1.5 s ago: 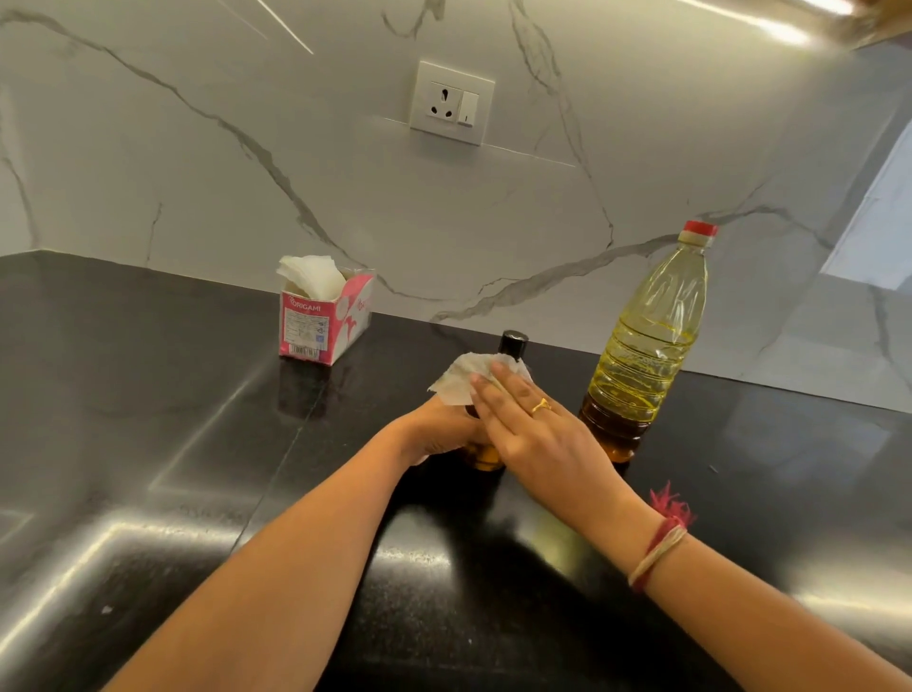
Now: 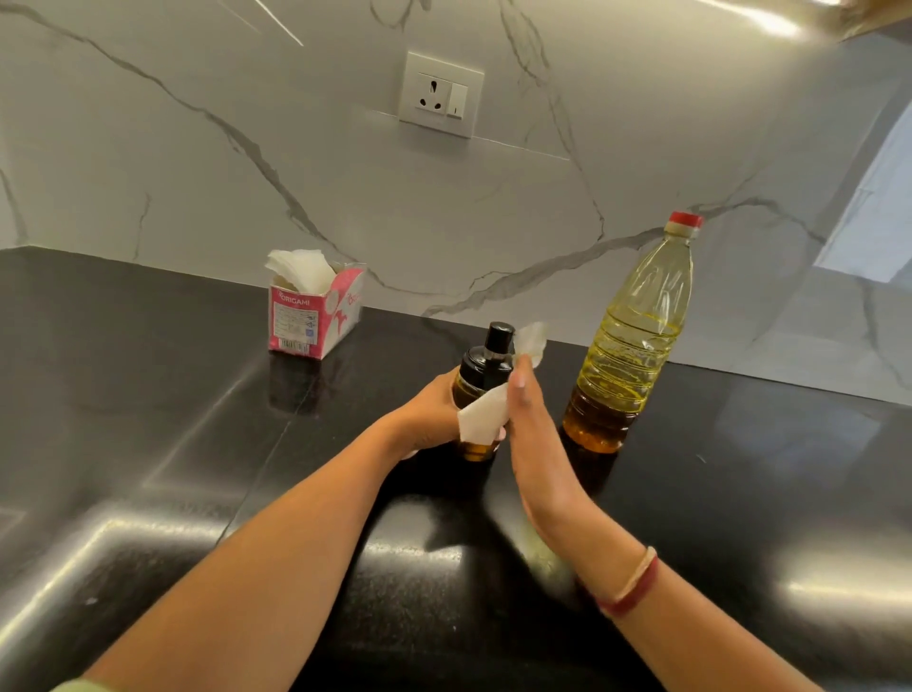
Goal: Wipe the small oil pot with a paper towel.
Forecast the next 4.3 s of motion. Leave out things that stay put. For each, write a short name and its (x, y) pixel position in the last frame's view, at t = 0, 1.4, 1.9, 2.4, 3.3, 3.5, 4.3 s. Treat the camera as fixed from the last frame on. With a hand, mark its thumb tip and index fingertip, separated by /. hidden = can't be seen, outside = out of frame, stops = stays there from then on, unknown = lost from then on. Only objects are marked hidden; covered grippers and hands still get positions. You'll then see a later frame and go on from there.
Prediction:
white paper towel: (492, 407) (468, 381) (467, 338) (474, 381) (466, 367) (464, 355) (524, 413)
small glass oil pot with black cap: (483, 388) (502, 385) (493, 395) (484, 405) (491, 401) stops
left hand: (503, 429)/(504, 395) (485, 408)/(496, 414) unknown
right hand: (514, 374)/(517, 344) (416, 474)/(453, 383) (392, 416)/(455, 365) (485, 481)/(486, 402) (533, 279)/(439, 335) (554, 294)/(461, 322) (515, 398)/(523, 358)

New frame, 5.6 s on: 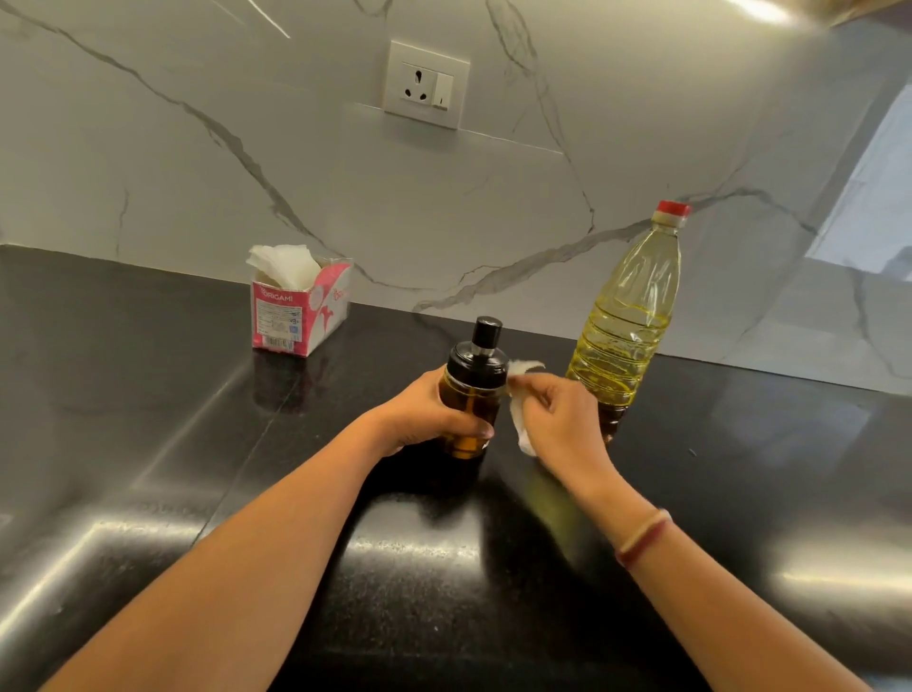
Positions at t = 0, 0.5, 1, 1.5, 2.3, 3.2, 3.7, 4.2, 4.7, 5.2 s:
white paper towel: (522, 404) (523, 414) (520, 416) (514, 403) (509, 421) (526, 418) (505, 424) (515, 427) (512, 413) (520, 431)
left hand: (491, 434)/(493, 397) (475, 331)/(479, 337) (477, 348)/(483, 340) (477, 345)/(487, 339) (481, 345)/(488, 339) (479, 349)/(486, 342) (491, 347)/(488, 339) stops
right hand: (525, 390)/(502, 378) (537, 336)/(500, 364) (553, 318)/(523, 339) (546, 322)/(511, 333) (529, 326)/(501, 341) (561, 324)/(513, 349) (525, 336)/(468, 356) (548, 329)/(485, 361) (538, 328)/(486, 348) (507, 351)/(482, 374)

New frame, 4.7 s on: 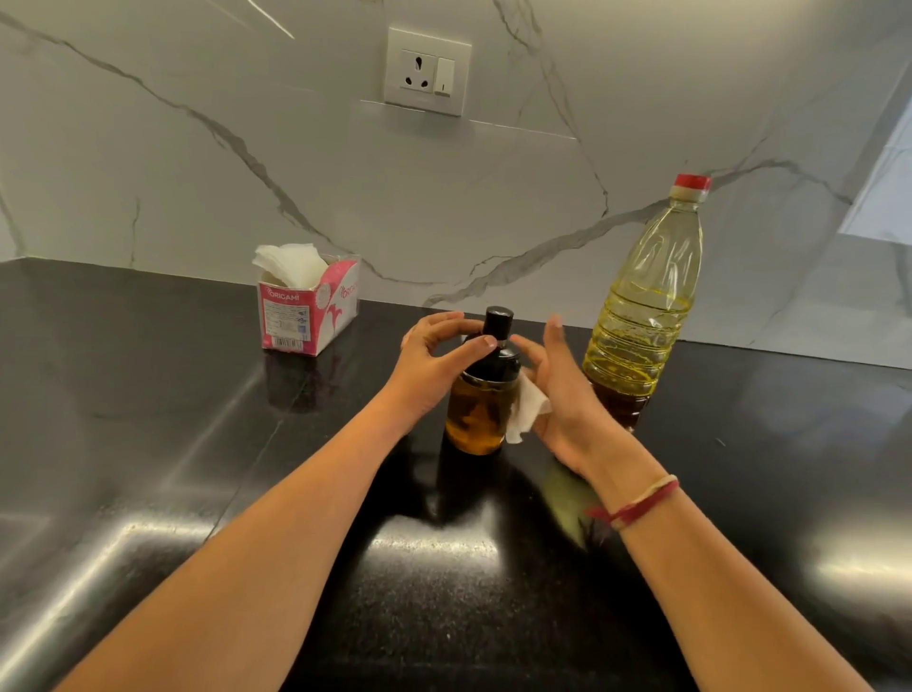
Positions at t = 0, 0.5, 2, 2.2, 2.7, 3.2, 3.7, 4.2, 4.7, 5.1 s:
white paper towel: (526, 407) (534, 425) (526, 405) (523, 381) (511, 426) (519, 398) (522, 417) (527, 399) (515, 408) (535, 369)
left hand: (501, 343)/(499, 331) (501, 341)/(500, 326) (508, 363)/(492, 334) (505, 365)/(491, 335) (503, 371)/(489, 335) (507, 374)/(493, 334) (500, 376)/(493, 333) (500, 376)/(491, 334) (502, 376)/(494, 333) (496, 357)/(490, 317)
right hand: (549, 317)/(497, 340) (518, 342)/(493, 368) (522, 361)/(512, 356) (557, 316)/(510, 329) (553, 316)/(472, 342) (573, 299)/(484, 323) (535, 305)/(468, 343) (568, 301)/(487, 332) (554, 303)/(479, 332) (525, 346)/(518, 328)

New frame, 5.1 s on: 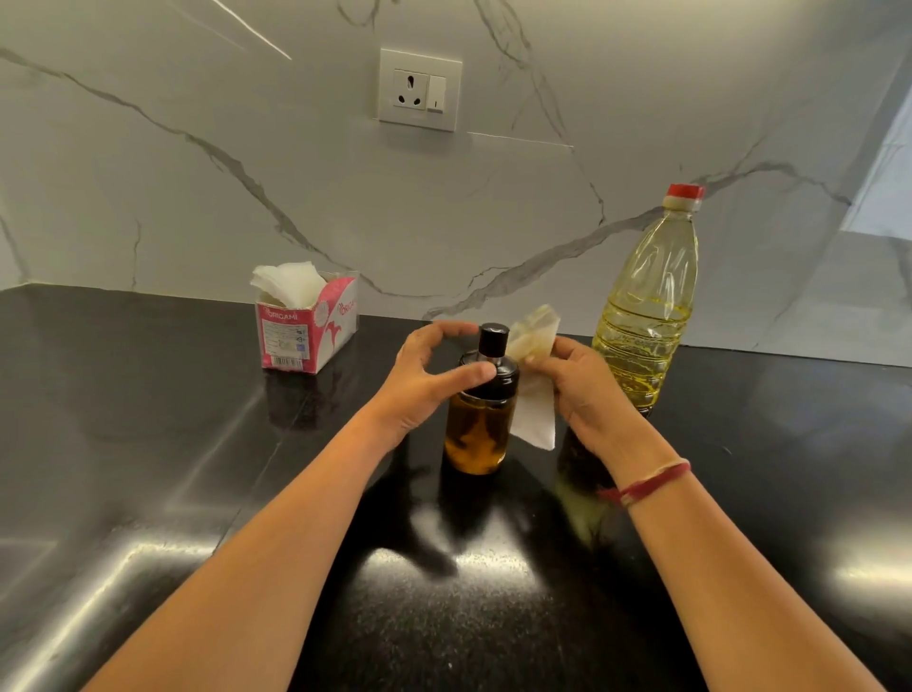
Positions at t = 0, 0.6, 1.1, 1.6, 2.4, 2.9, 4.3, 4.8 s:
white paper towel: (534, 382) (520, 346) (502, 354) (479, 410) (477, 360) (493, 346) (433, 407) (446, 379)
left hand: (493, 374)/(487, 332) (475, 301)/(468, 281) (490, 339)/(482, 318) (507, 366)/(498, 308) (466, 317)/(458, 310) (518, 323)/(504, 309) (439, 316)/(489, 402) (420, 294)/(510, 373)
right hand: (524, 360)/(517, 341) (531, 304)/(530, 302) (507, 317)/(515, 304) (467, 360)/(475, 363) (499, 335)/(517, 359) (521, 297)/(489, 328) (502, 351)/(486, 312) (500, 349)/(485, 314)

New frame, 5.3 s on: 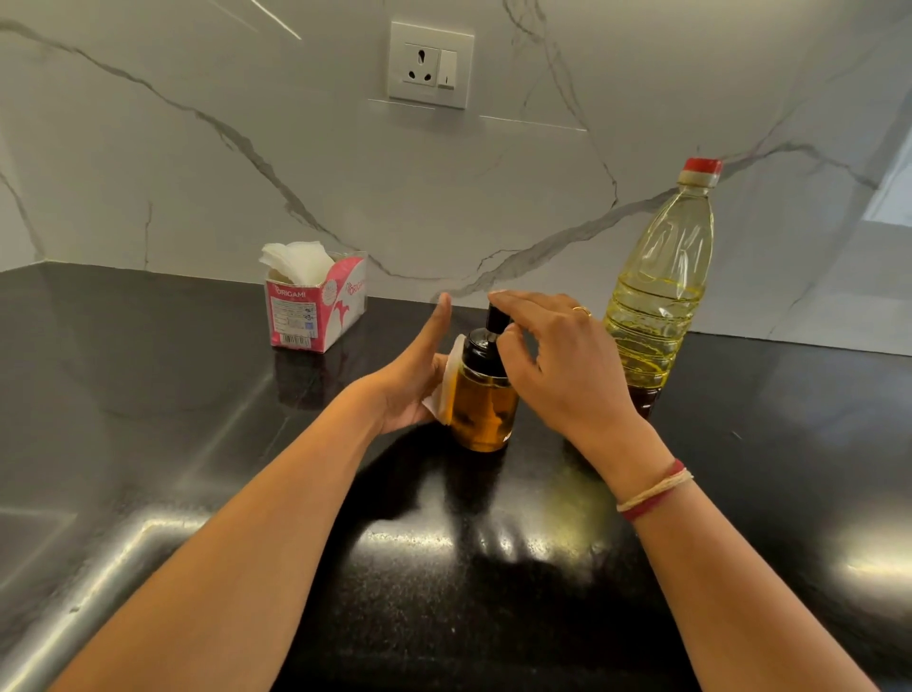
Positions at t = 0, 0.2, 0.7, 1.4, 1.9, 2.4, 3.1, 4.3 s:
white paper towel: (447, 381) (445, 354) (448, 362) (435, 359) (448, 393) (472, 427) (483, 421) (489, 414)
small glass oil pot with black cap: (486, 387) (490, 386) (493, 385) (500, 385) (503, 385) (503, 380) (503, 369) (500, 352)
left hand: (446, 298)/(508, 383) (421, 274)/(488, 372) (437, 276)/(502, 367) (415, 268)/(462, 372) (443, 385)/(457, 366) (456, 405)/(456, 402) (461, 395)/(457, 389) (476, 387)/(461, 378)

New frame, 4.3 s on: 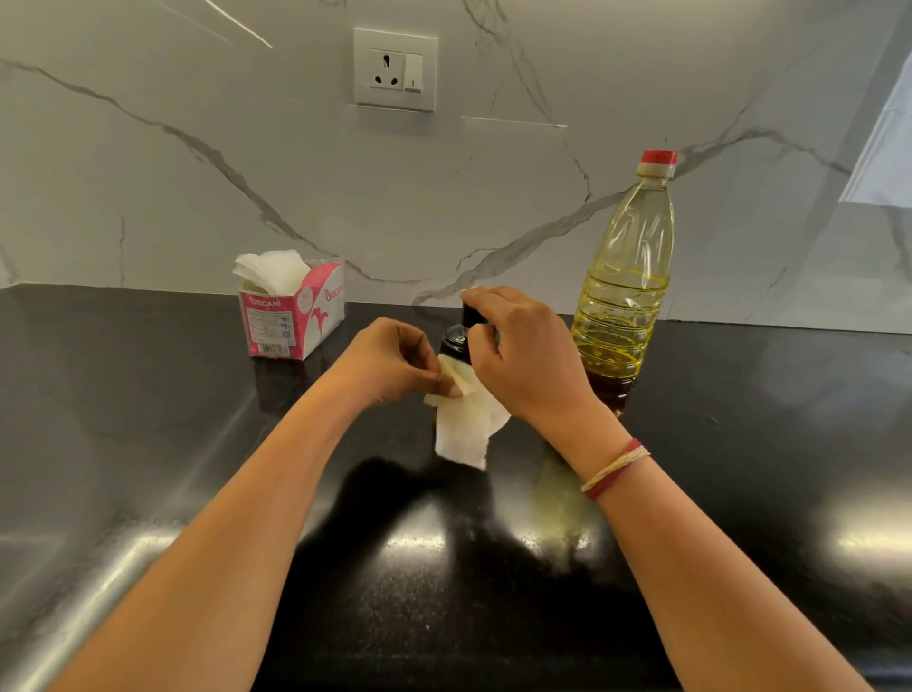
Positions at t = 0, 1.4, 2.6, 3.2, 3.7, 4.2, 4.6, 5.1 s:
white paper towel: (466, 412) (472, 386) (493, 439) (506, 422) (517, 388) (518, 382) (523, 371) (518, 398)
small glass oil pot with black cap: (460, 350) (469, 359) (470, 376) stops
left hand: (452, 387)/(436, 378) (479, 435)/(480, 349) (469, 447)/(478, 361) (471, 449)/(476, 361) (470, 449)/(477, 363) (472, 451)/(480, 366) (474, 454)/(481, 368) (473, 331)/(453, 280)
right hand: (478, 320)/(463, 289) (498, 412)/(481, 383) (495, 443)/(471, 435) (505, 424)/(490, 423) (519, 397)/(501, 396) (516, 384)/(505, 387) (516, 374)/(506, 374) (514, 388)/(495, 375)

